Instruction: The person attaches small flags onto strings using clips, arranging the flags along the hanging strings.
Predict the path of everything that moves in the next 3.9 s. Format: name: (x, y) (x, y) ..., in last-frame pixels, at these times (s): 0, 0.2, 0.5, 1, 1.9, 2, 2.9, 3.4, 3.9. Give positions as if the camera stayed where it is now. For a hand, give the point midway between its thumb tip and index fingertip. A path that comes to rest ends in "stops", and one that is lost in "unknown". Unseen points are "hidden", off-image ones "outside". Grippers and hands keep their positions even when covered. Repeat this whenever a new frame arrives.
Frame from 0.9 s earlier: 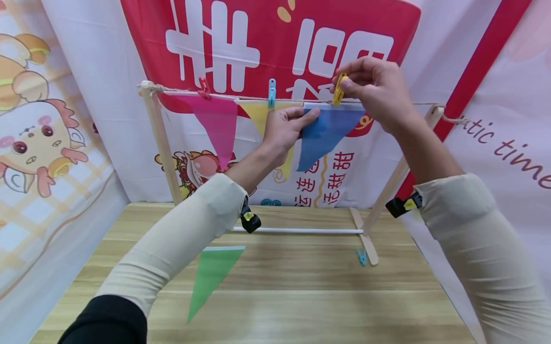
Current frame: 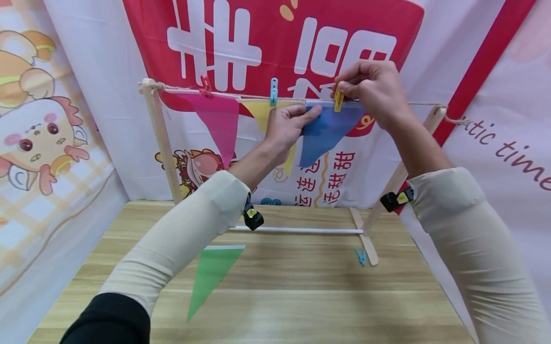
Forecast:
left hand: (314, 105) (314, 105) (314, 106) (312, 107) (301, 115) (299, 116) (291, 125) (286, 128) (282, 134)
right hand: (331, 79) (331, 81) (331, 81) (331, 82) (336, 86) (339, 86) (357, 80) (350, 94) (346, 107)

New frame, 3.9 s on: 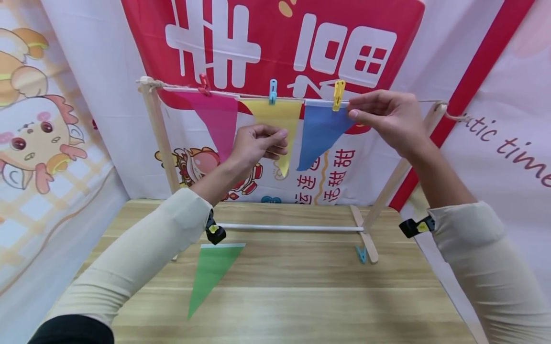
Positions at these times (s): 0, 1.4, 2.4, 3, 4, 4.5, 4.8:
left hand: (281, 132) (268, 150) (261, 164) (253, 174) (246, 185) (242, 196) (239, 203)
right hand: (346, 105) (338, 147) (335, 170) (336, 183) (339, 196) (339, 204) (338, 212)

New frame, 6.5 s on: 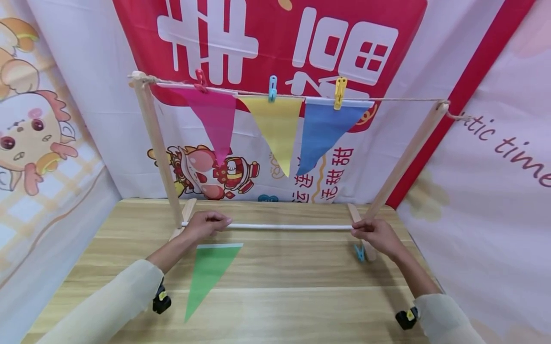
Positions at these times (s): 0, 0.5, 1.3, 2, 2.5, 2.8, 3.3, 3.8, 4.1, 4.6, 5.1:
green triangular flag: (208, 270) (208, 270) (208, 270) (208, 270) (208, 270) (208, 270) (212, 269) (215, 267) (218, 263) (225, 251) (230, 246)
light blue clothespin: (359, 252) (359, 252) (359, 252) (359, 255) (359, 256) (359, 256) (358, 257) (358, 254) (356, 250) (352, 244) (348, 241)
left hand: (226, 220) (225, 224) (224, 237) (219, 243) (219, 245) (219, 245) (219, 245) (220, 244) (225, 237) (230, 227) (233, 224)
right hand: (347, 230) (348, 235) (351, 242) (349, 246) (348, 248) (348, 249) (346, 250) (346, 247) (347, 242) (343, 234) (340, 233)

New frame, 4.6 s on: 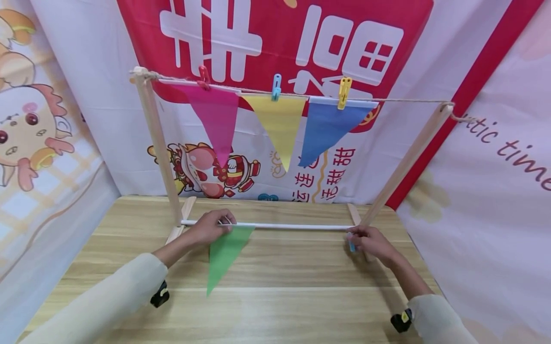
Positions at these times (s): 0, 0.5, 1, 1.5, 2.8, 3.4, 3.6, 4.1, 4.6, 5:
green triangular flag: (225, 250) (230, 245) (232, 238) (233, 224) (241, 198) (241, 189) (245, 188) (245, 181) (253, 166) (268, 159)
light blue clothespin: (352, 245) (349, 241) (351, 237) (353, 225) (353, 195) (358, 184) (358, 182) (359, 177) (358, 172) (361, 164)
left hand: (230, 226) (233, 223) (235, 216) (236, 204) (239, 182) (242, 169) (245, 169) (247, 158) (253, 145) (265, 139)
right hand: (343, 234) (340, 233) (342, 228) (344, 215) (343, 183) (348, 173) (348, 172) (347, 168) (348, 161) (350, 152)

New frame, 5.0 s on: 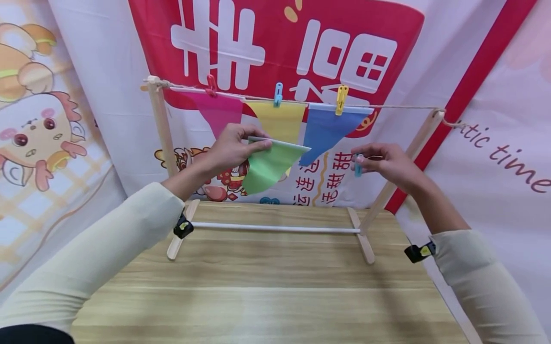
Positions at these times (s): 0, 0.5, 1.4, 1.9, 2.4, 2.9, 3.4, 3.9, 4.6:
green triangular flag: (270, 161) (284, 158) (299, 152) (311, 151) (326, 147) (334, 149) (349, 152) (363, 150) (376, 145)
light blue clothespin: (358, 166) (363, 156) (367, 141) (371, 137) (378, 130) (385, 120) (383, 111) (389, 103) (406, 96)
left hand: (267, 142) (283, 139) (294, 133) (309, 131) (321, 128) (328, 130) (343, 133) (357, 131) (369, 128)
right hand: (348, 155) (353, 146) (359, 131) (364, 127) (370, 118) (378, 108) (375, 99) (385, 92) (405, 83)

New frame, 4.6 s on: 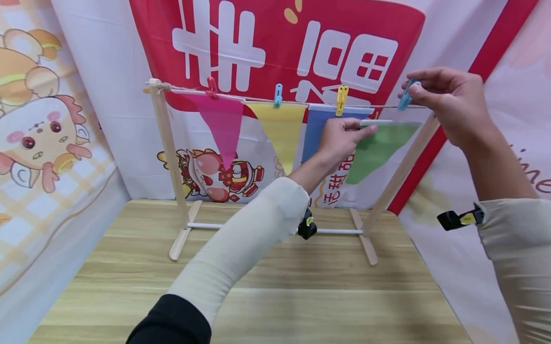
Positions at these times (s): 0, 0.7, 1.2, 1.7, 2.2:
green triangular flag: (377, 145) (385, 138) stops
light blue clothespin: (406, 96) (406, 96) (408, 97) (404, 103) (402, 106)
left hand: (370, 128) (376, 120) (380, 117) stops
right hand: (405, 82) (403, 84) (409, 76) (400, 84) (396, 90)

